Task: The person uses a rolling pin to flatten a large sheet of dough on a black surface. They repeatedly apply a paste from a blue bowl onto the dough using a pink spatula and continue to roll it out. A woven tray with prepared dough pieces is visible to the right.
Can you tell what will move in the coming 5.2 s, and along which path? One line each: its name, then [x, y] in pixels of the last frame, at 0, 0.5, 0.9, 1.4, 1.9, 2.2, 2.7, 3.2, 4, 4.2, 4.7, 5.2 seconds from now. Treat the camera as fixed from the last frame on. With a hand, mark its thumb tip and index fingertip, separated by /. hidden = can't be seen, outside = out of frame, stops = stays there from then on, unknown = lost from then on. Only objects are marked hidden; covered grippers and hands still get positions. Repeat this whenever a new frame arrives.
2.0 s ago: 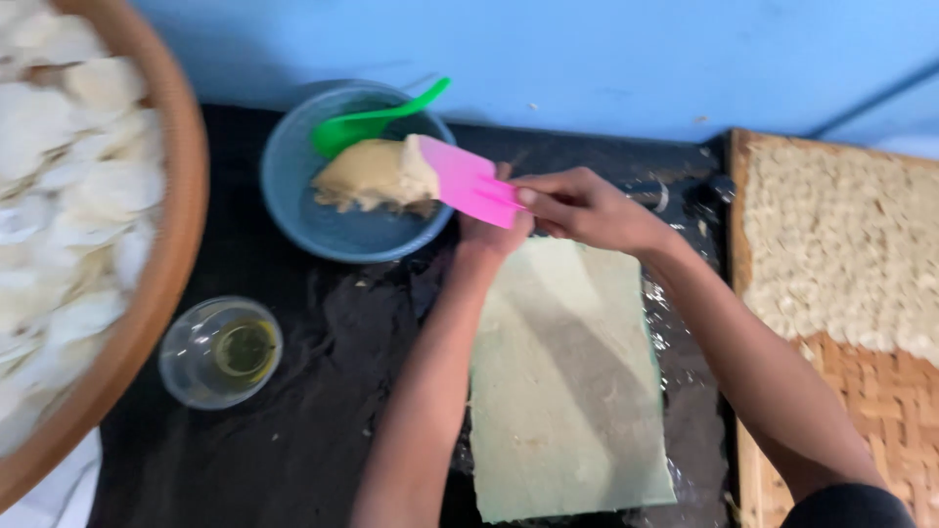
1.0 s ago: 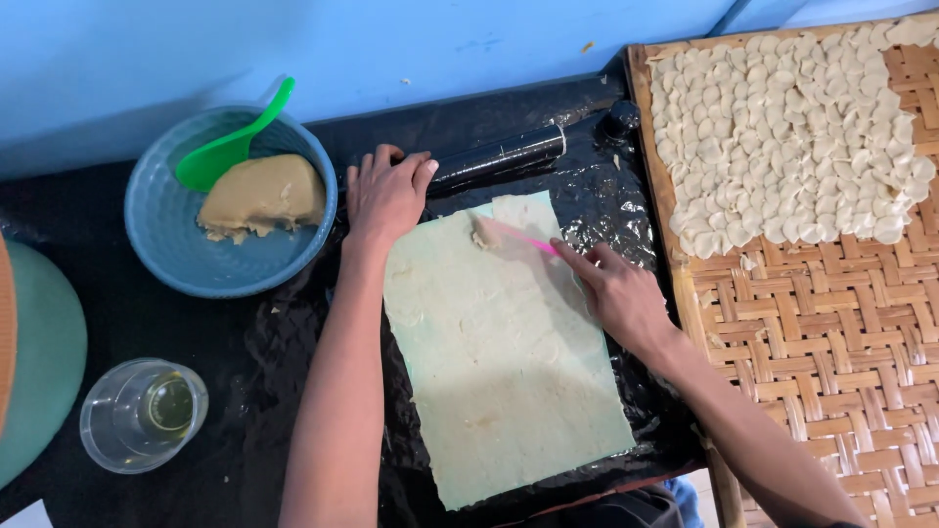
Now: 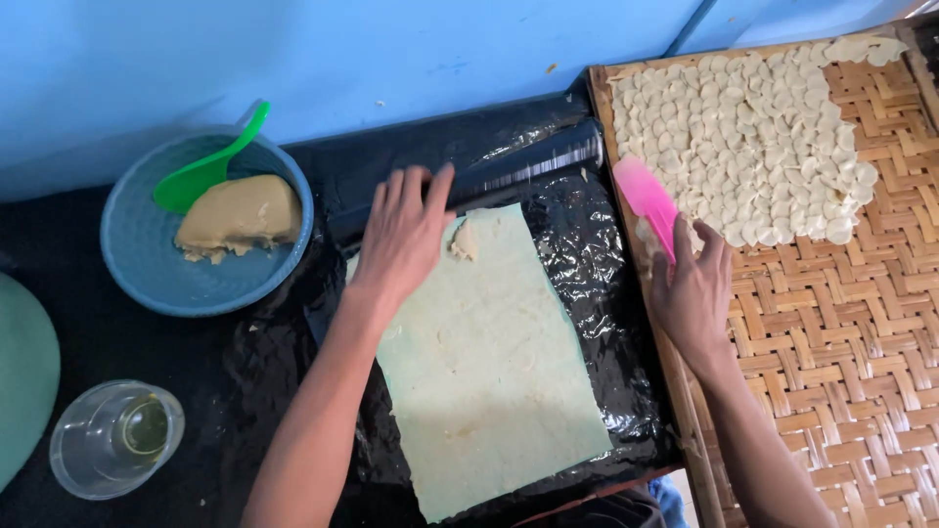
black rolling pin: [467, 185] [445, 238] [435, 234] [446, 197] [447, 168] [432, 176] [431, 175] [436, 173] [436, 176] [438, 177] [435, 179] [445, 165]
small lump of dough paste: [464, 242] [464, 242] [464, 242] [464, 242] [464, 242] [464, 242] [447, 194] [447, 188] [518, 228] [521, 224] [515, 221] [509, 219]
left hand: [447, 211]/[443, 167] [429, 262]/[434, 221] [447, 233]/[413, 192] [434, 173]/[414, 145] [414, 182]/[411, 162] [409, 176]/[407, 160] [419, 183]/[387, 165] [422, 185]/[391, 179] [421, 187]/[392, 181] [425, 193]/[395, 180] [426, 205]/[395, 180] [425, 212]/[395, 183]
right hand: [663, 256]/[683, 215] [497, 239]/[487, 195] [476, 220]/[474, 181] [468, 158]/[473, 125] [484, 132]/[492, 131] [484, 208]/[484, 198] [477, 188]/[474, 178] [448, 190]/[466, 178] [536, 225]/[537, 216] [529, 223]/[530, 208] [495, 245]/[494, 223] [550, 222]/[550, 207]

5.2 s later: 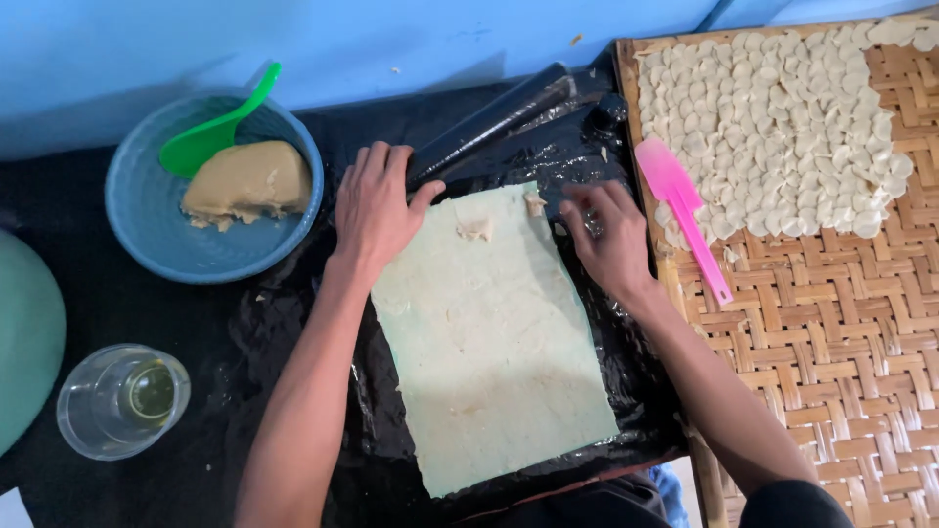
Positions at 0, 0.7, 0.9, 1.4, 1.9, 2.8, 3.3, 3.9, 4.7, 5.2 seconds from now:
black rolling pin: [462, 141] [423, 281] [403, 273] [391, 253] [404, 261] [391, 223] [381, 221] [381, 206] [375, 189] [340, 328]
left hand: [440, 189]/[410, 157] [434, 306]/[425, 262] [462, 278]/[443, 233] [445, 204]/[417, 170] [471, 258]/[432, 209] [440, 169]/[411, 135] [419, 134]/[395, 103] [418, 183]/[404, 154] [382, 202]/[363, 167] [337, 333]/[331, 303]
right hand: [568, 206]/[569, 190] [501, 272]/[496, 237] [482, 262]/[479, 221] [455, 206]/[456, 167] [482, 259]/[482, 206] [451, 170]/[449, 135] [433, 116]/[441, 80] [540, 68]/[522, 97] [447, 187]/[430, 183] [442, 195]/[439, 188]

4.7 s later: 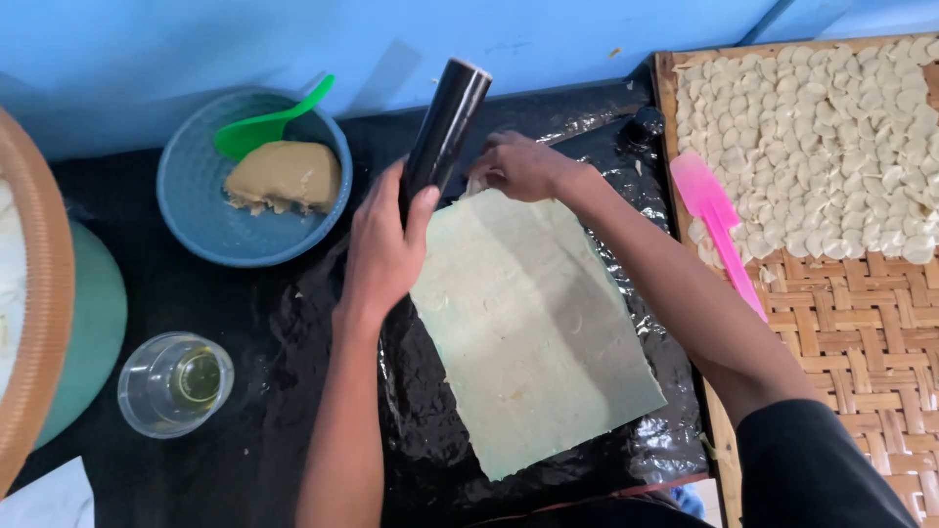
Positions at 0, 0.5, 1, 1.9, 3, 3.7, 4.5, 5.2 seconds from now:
black rolling pin: [423, 179] [382, 314] [386, 332] [388, 344] [399, 349] [509, 234] [507, 239] [498, 195]
left hand: [429, 191]/[412, 158] [380, 318]/[373, 290] [384, 329]/[380, 304] [384, 337]/[381, 320] [423, 329]/[403, 291] [551, 244]/[559, 198] [549, 276]/[551, 226] [558, 164]/[528, 130]
right hand: [487, 183]/[470, 179] [482, 191]/[478, 184] [480, 150]/[482, 147] [533, 85]/[542, 74] [457, 135]/[426, 113] [598, 142]/[577, 142] [587, 233]/[598, 178] [568, 155]/[579, 117]

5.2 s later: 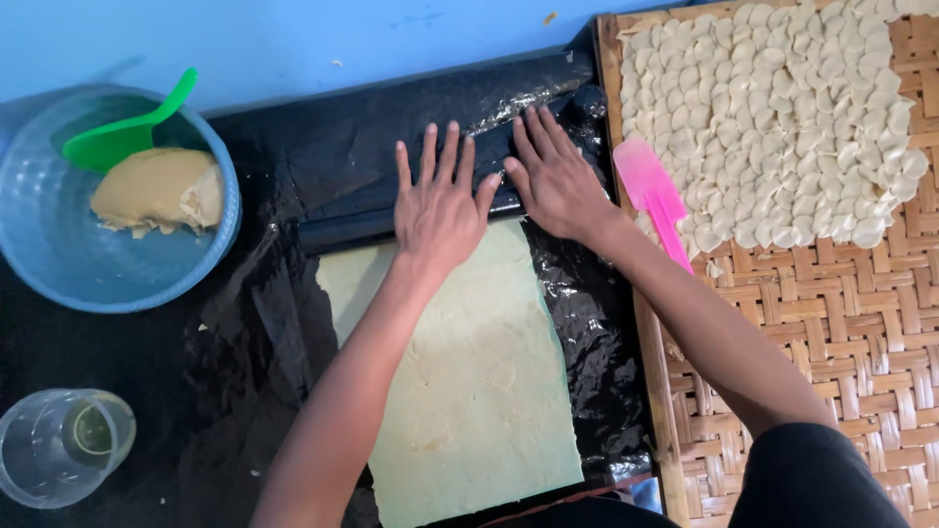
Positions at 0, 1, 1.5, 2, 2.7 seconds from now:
black rolling pin: [433, 216] [428, 181] [433, 152] [322, 285] [260, 404]
small lump of dough paste: [501, 200] [501, 200] [511, 188] [554, 161] hidden
left hand: [496, 179]/[461, 137] [443, 164]/[417, 163] [456, 173]/[414, 144] [310, 302]/[305, 288] [277, 423]/[241, 419]
right hand: [510, 165]/[521, 117] [544, 174]/[572, 156] [520, 189]/[533, 186] [561, 147]/[569, 133] [193, 194]/[198, 189]

